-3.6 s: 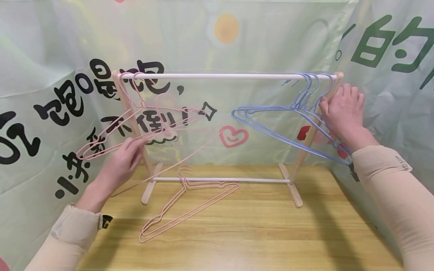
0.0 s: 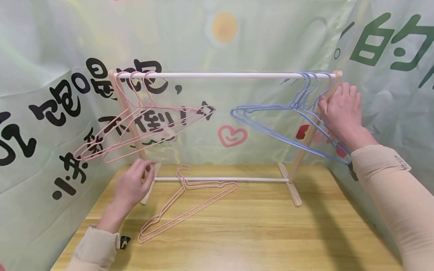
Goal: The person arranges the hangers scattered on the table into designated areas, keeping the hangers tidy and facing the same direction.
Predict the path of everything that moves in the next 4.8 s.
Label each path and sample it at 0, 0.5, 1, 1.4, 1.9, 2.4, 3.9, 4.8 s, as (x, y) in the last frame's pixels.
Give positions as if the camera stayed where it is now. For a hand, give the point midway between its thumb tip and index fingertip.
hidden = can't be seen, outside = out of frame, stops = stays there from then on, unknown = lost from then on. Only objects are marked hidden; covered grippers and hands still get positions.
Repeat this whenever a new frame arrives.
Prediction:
pink wire hanger: (186, 203) (186, 203) (186, 203) (186, 202) (187, 204) (187, 203) (187, 179) (165, 130)
left hand: (156, 167) (173, 188) (178, 199) (177, 204) (177, 200) (176, 197) (171, 174) (149, 126)

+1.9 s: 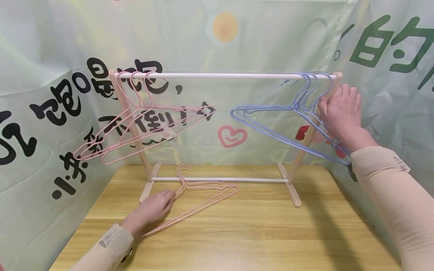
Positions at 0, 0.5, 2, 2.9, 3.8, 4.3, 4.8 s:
pink wire hanger: (186, 204) (187, 203) (187, 179) (165, 130) (161, 128) (160, 131) (158, 130)
left hand: (176, 200) (176, 197) (171, 174) (149, 126) (147, 122) (149, 126) (149, 128)

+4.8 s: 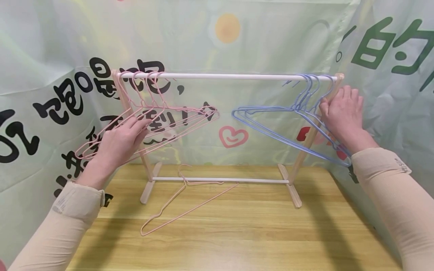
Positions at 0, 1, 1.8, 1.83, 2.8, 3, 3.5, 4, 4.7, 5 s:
left hand: (151, 128) (148, 140) (171, 179) (171, 180) (177, 197) (177, 199) (176, 198) (175, 196) (173, 196) (173, 191)

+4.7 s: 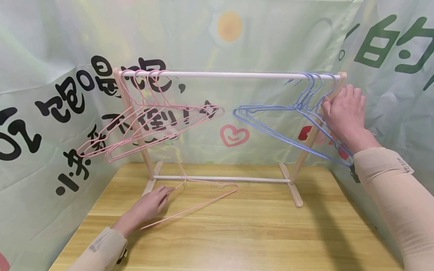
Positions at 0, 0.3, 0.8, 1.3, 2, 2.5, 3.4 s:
pink wire hanger: (186, 197) (188, 192) (187, 178) (177, 148) (170, 120) (168, 125) (168, 129)
left hand: (174, 194) (175, 190) (172, 176) (164, 148) (154, 117) (156, 121) (152, 127)

